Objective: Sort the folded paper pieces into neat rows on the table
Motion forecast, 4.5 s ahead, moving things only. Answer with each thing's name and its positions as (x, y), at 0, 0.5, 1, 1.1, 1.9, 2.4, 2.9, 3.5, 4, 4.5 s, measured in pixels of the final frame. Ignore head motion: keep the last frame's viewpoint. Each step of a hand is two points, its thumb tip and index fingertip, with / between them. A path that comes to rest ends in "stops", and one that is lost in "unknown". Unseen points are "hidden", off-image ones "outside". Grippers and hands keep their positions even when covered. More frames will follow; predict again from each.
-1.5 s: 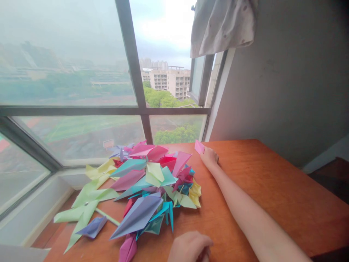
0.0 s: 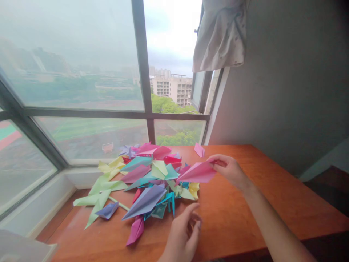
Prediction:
pink paper airplane: (198, 173) (210, 212) (205, 221) (207, 217) (221, 155) (211, 149) stops
lavender paper airplane: (146, 201) (146, 201) (146, 201) (146, 201) (146, 201) (146, 201) (146, 201) (146, 201) (146, 201) (169, 193)
left hand: (199, 223)/(199, 207) (196, 217)/(197, 216) (198, 223)/(204, 222) (196, 221)/(201, 220) (195, 217)/(197, 216) unknown
right hand: (210, 165)/(207, 163) (226, 206)/(222, 206) (205, 221)/(201, 223) (212, 216)/(209, 221) (225, 162)/(227, 164) (213, 154)/(214, 153) (216, 153)/(218, 153) (205, 166)/(204, 168) (204, 168)/(202, 169) (203, 168)/(202, 170)

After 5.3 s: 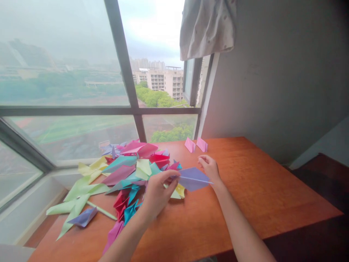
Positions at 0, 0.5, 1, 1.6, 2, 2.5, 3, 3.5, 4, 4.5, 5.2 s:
lavender paper airplane: (193, 179) (179, 174) (186, 163) (214, 145) stops
light green paper airplane: (143, 168) (143, 168) (143, 168) (143, 168) (143, 168) (143, 168) (143, 168) (142, 169) (157, 164) (177, 174) (177, 165)
left hand: (178, 180)/(181, 178) (168, 178)/(171, 176) (162, 174)/(163, 173) (170, 181)/(173, 179) (170, 182)/(173, 181) (170, 182)/(174, 181) (160, 176)/(164, 174) (135, 168)/(139, 170) (148, 160)/(151, 157) (173, 170)/(176, 166) (164, 172)/(163, 170)
right hand: (200, 157)/(198, 160) (184, 178)/(182, 175) (198, 163)/(197, 164) (219, 149)/(220, 150) (217, 149)/(218, 148) (215, 146)/(218, 142) (194, 161)/(192, 162) (192, 161)/(190, 162) (189, 159)/(186, 158) (183, 170)/(183, 170) (200, 162)/(200, 163)

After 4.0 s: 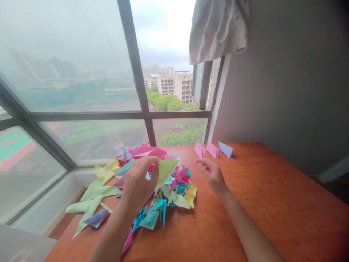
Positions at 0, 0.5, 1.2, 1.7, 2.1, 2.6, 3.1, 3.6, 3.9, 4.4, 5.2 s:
light green paper airplane: (166, 170) (186, 181) (186, 172) (199, 181) (246, 144) (238, 149) stops
light blue paper airplane: (169, 180) (169, 180) (169, 180) (169, 180) (169, 180) (169, 180) (169, 180) (169, 180) (169, 180) (164, 179) (194, 176)
left hand: (157, 165)/(160, 163) (182, 177)/(186, 172) (173, 178)/(172, 176) (180, 186)/(182, 183) (183, 189)/(186, 188) (183, 191)/(187, 188) (183, 188)/(187, 186) (157, 177)/(160, 175) (135, 176)/(136, 175) (159, 172)/(162, 175) (187, 176)/(190, 175)
right hand: (199, 165)/(196, 164) (193, 177)/(193, 178) (211, 169)/(210, 170) (215, 178)/(215, 181) (250, 152)/(251, 154) (243, 154)/(243, 154) (241, 150)/(242, 148) (206, 165)/(204, 164) (207, 167)/(205, 167) (204, 167)/(202, 167) (201, 172)/(199, 174)

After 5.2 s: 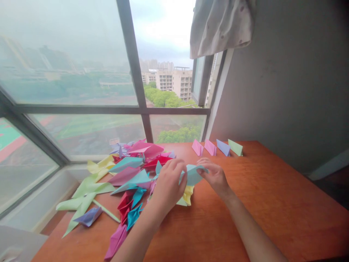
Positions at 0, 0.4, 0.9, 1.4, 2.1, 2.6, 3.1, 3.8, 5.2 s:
light blue paper airplane: (192, 175) (197, 170) (203, 165) (254, 143) (246, 146) stops
mauve pink paper airplane: (124, 175) (124, 175) (124, 175) (124, 175) (124, 175) (124, 175) (124, 175) (141, 166) (187, 170)
left hand: (185, 174)/(188, 173) (180, 171)/(180, 172) (180, 173)/(181, 170) (189, 182)/(193, 180) (191, 189)/(197, 187) (178, 180)/(184, 179) (121, 173)/(124, 170) (132, 169)/(134, 169) (176, 177)/(177, 174)
right hand: (198, 170)/(197, 172) (206, 164)/(203, 166) (217, 163)/(215, 163) (258, 148)/(258, 150) (250, 151)/(251, 151) (227, 150)/(227, 146) (208, 161)/(208, 159) (205, 161)/(204, 158) (199, 170)/(196, 170)

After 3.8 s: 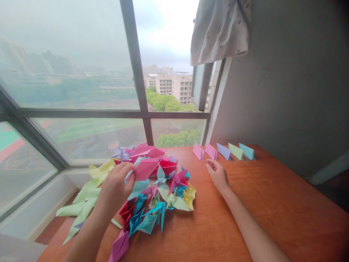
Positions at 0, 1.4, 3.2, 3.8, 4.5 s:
mauve pink paper airplane: (144, 170) (189, 176) (258, 148) stops
left hand: (135, 173)/(137, 173) (178, 181)/(179, 178) (186, 189)/(192, 185) (129, 175)/(129, 175) (124, 175)/(123, 173)
right hand: (207, 165)/(206, 162) (201, 174)/(199, 174) (251, 151)/(252, 150) (209, 161)/(210, 159) (208, 162)/(208, 160)

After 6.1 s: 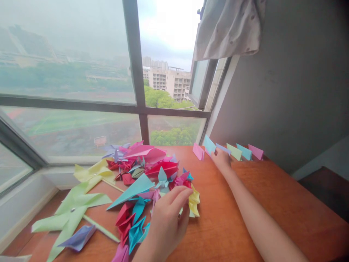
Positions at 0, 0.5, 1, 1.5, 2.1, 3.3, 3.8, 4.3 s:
teal paper airplane: (209, 145) (205, 151) stops
teal paper airplane: (134, 190) (134, 190) (134, 190) (134, 190) (139, 186) (200, 171) (225, 146) (218, 150)
left hand: (187, 203)/(196, 194) (187, 204)/(197, 196) (182, 205)/(192, 198) (138, 191)/(140, 183) (131, 196)/(133, 197) (180, 181)/(181, 174) (190, 194)/(198, 188) (191, 197)/(199, 189)
right hand: (213, 153)/(213, 155) (209, 156)/(208, 156) (208, 164)/(206, 166) (205, 168)/(203, 170) (205, 168)/(202, 171) (213, 170)/(210, 171) (228, 152)/(228, 154) (222, 155)/(222, 156)

